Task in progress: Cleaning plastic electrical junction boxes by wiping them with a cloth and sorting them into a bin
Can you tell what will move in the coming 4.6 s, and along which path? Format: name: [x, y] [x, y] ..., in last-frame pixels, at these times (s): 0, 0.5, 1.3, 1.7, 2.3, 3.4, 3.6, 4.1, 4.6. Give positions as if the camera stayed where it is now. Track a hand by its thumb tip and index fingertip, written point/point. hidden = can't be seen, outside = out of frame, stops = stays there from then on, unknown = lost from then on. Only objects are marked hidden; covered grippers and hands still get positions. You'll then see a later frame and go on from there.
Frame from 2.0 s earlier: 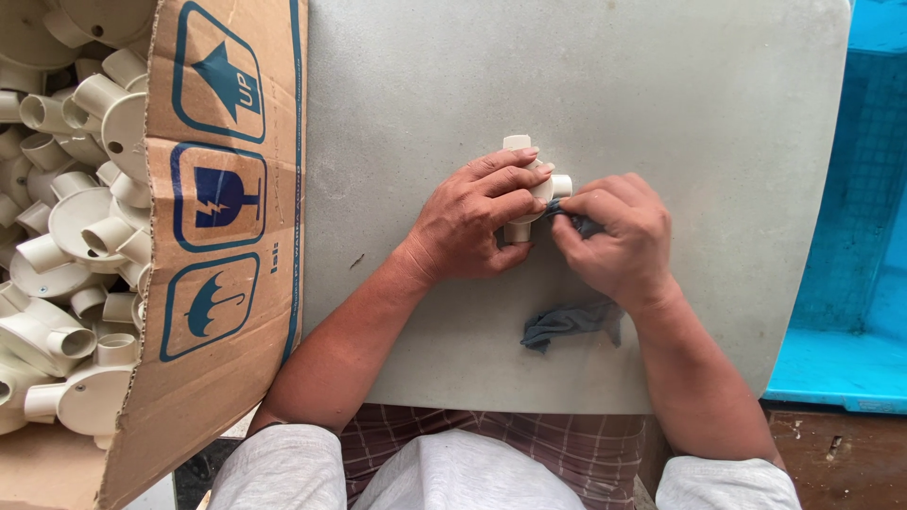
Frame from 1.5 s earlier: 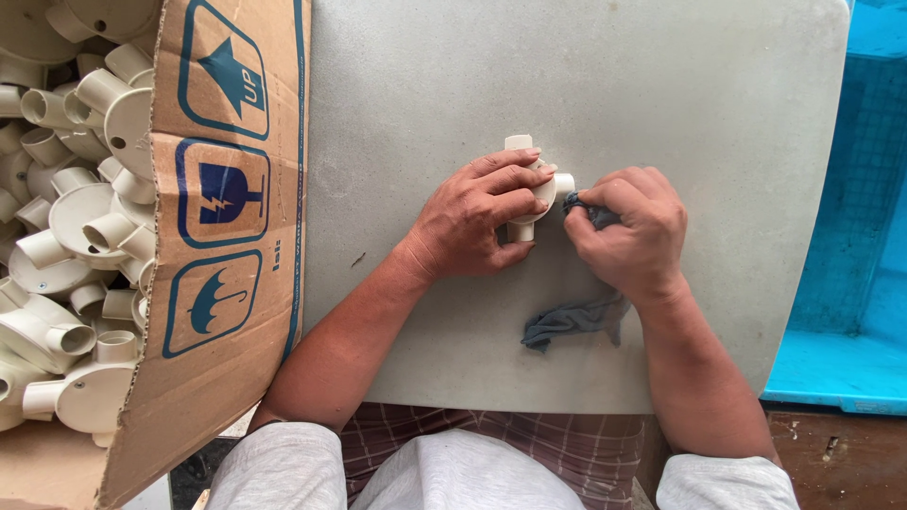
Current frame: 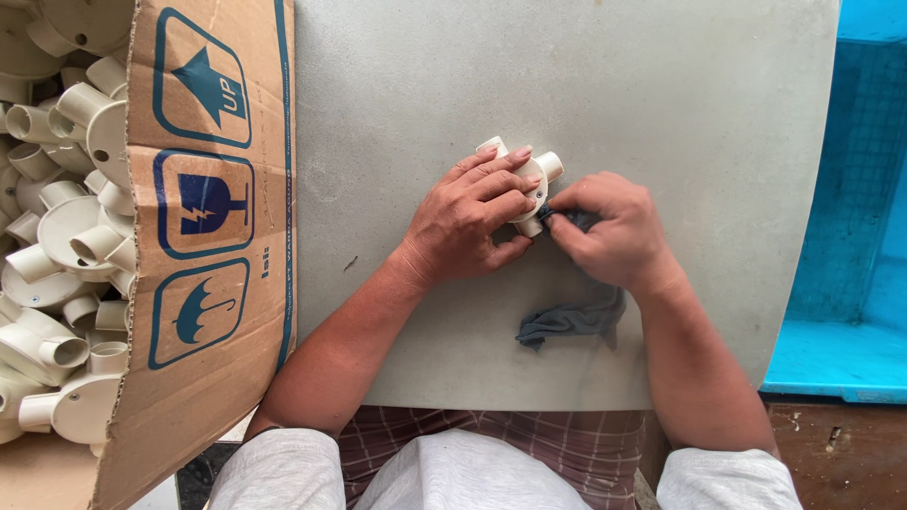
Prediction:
white plastic junction box: [526, 181] [529, 184] [530, 193] [527, 185] [523, 186] [524, 193] [526, 193] [531, 198] [527, 202]
left hand: [530, 235]/[530, 210] [527, 242]/[539, 208] [530, 246]/[533, 217] [523, 239]/[525, 219] [533, 238]/[541, 211] [533, 241]/[534, 214] [533, 241]/[540, 209] [540, 244]/[550, 192] [540, 243]/[552, 188]
right hand: [551, 218]/[549, 211] [545, 235]/[546, 228] [571, 204]/[574, 200] [558, 203]/[559, 193] [567, 209]/[568, 202] [540, 219]/[550, 222] [557, 201]/[566, 203] [544, 228]/[538, 223] [547, 212]/[552, 210]

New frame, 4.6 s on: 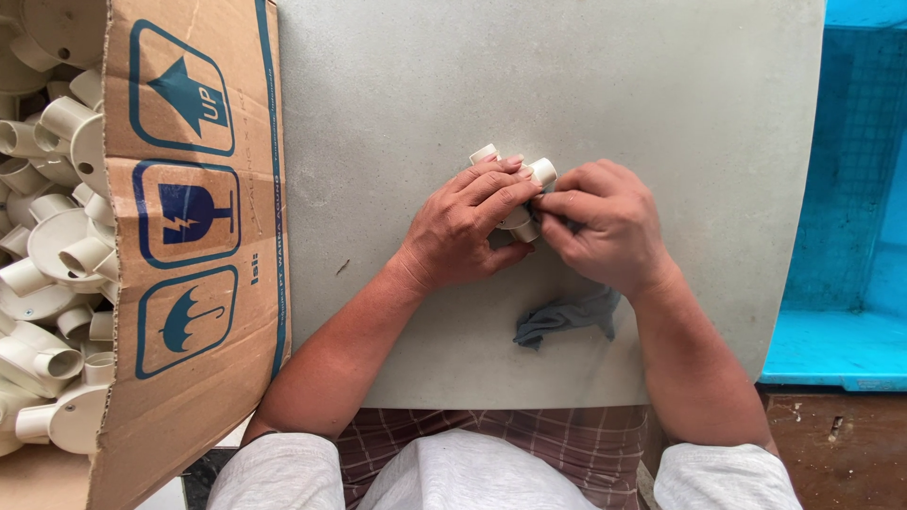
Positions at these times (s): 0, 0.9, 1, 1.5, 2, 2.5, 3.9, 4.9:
right hand: [535, 211]/[540, 208] [535, 207]/[541, 204] [529, 218]/[536, 216] [540, 205]/[543, 203] [538, 215]/[540, 211] [536, 220]/[538, 218] [531, 216]/[537, 213] [516, 226]/[526, 228]

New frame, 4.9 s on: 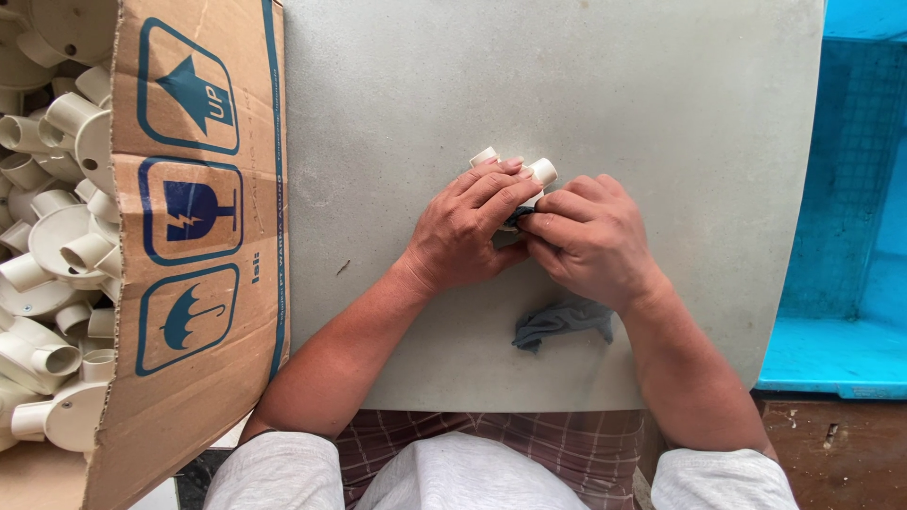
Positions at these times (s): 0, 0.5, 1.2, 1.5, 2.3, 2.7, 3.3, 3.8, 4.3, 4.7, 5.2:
right hand: [517, 228]/[527, 230] [522, 230]/[530, 233] [519, 232]/[524, 232] [530, 226]/[538, 224] [534, 223]/[540, 218] [531, 223]/[537, 219] [538, 208]/[543, 208] [536, 220]/[537, 221] [551, 203]/[548, 203] stops

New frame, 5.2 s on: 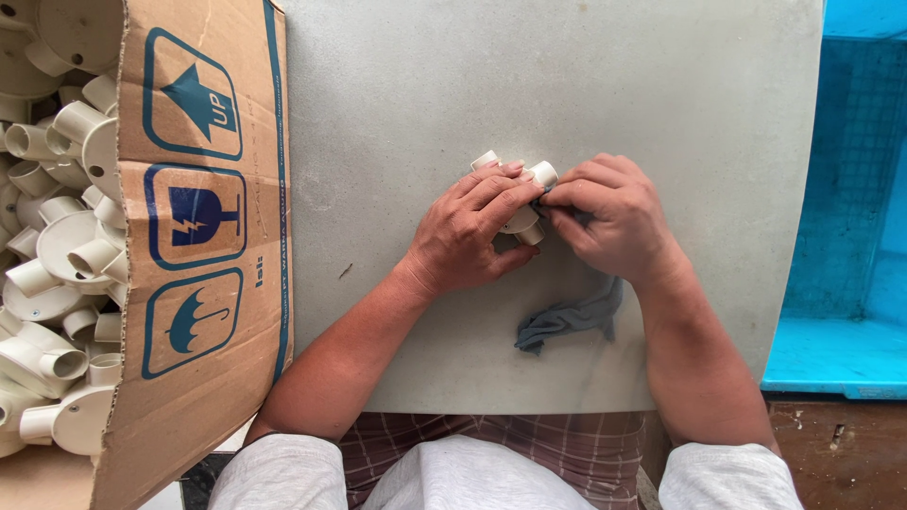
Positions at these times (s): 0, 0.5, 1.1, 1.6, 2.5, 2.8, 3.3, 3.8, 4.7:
white plastic junction box: [519, 208] [518, 203] [511, 201] [513, 191] [518, 206] stops
blue-grey cloth: [588, 310] [590, 300] [578, 312] [577, 313] [581, 305] [580, 306] [569, 314] [570, 311] [578, 310]
left hand: [539, 245]/[543, 189] [534, 246]/[536, 188] [516, 208]/[521, 184] [519, 215]/[502, 145] [524, 260]/[518, 161] [517, 264]/[520, 168] [518, 265]/[522, 172] [531, 267]/[527, 161] [542, 265]/[513, 173]
right hand: [547, 205]/[546, 205] [580, 170]/[580, 151] [539, 233]/[550, 178] [526, 220]/[524, 219] [552, 213]/[550, 175] [559, 210]/[540, 192] [522, 218]/[517, 214] [553, 201]/[552, 173] [539, 227]/[541, 214]

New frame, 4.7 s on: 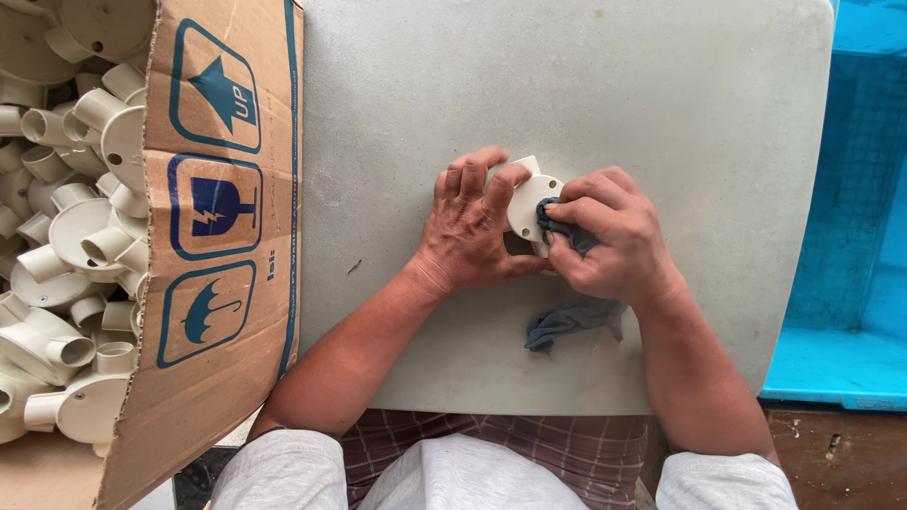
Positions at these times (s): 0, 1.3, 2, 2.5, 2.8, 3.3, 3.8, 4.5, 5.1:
left hand: [549, 267]/[525, 175] [533, 253]/[544, 171] [526, 265]/[542, 178] [531, 256]/[527, 172] [537, 261]/[542, 182] [534, 252]/[544, 182] [531, 247]/[538, 179] [542, 246]/[536, 171] [537, 229]/[537, 155]
right hand: [549, 229]/[552, 217] [534, 247]/[533, 234] [562, 204]/[564, 191] [543, 225]/[547, 213] [539, 226]/[542, 214] [529, 240]/[535, 233] [531, 236]/[537, 229] [530, 213]/[533, 202] [528, 219]/[539, 198]

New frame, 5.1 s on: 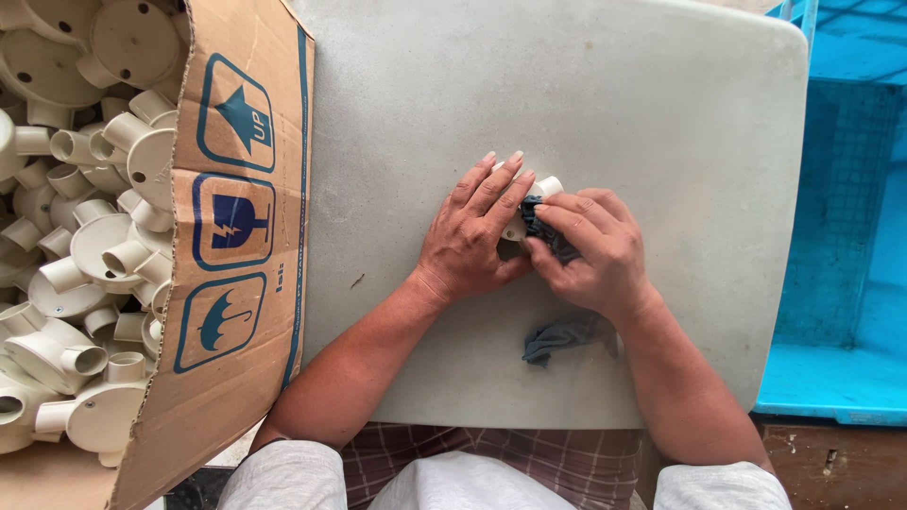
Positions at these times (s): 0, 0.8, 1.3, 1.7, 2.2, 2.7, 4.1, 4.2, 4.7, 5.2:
left hand: [534, 245]/[533, 175] [530, 251]/[526, 172] [530, 259]/[522, 180] [528, 256]/[525, 182] [516, 251]/[526, 179] [522, 252]/[524, 177] [523, 266]/[530, 175] [527, 268]/[529, 180] [524, 267]/[525, 179] [509, 277]/[533, 181]
right hand: [525, 235]/[536, 215] [529, 230]/[533, 209] [535, 224]/[535, 208] [528, 222]/[531, 209] [518, 242]/[518, 230] [519, 240]/[521, 228] [533, 242]/[532, 233] [530, 248]/[529, 239] [529, 229]/[530, 216] [541, 220]/[537, 202]

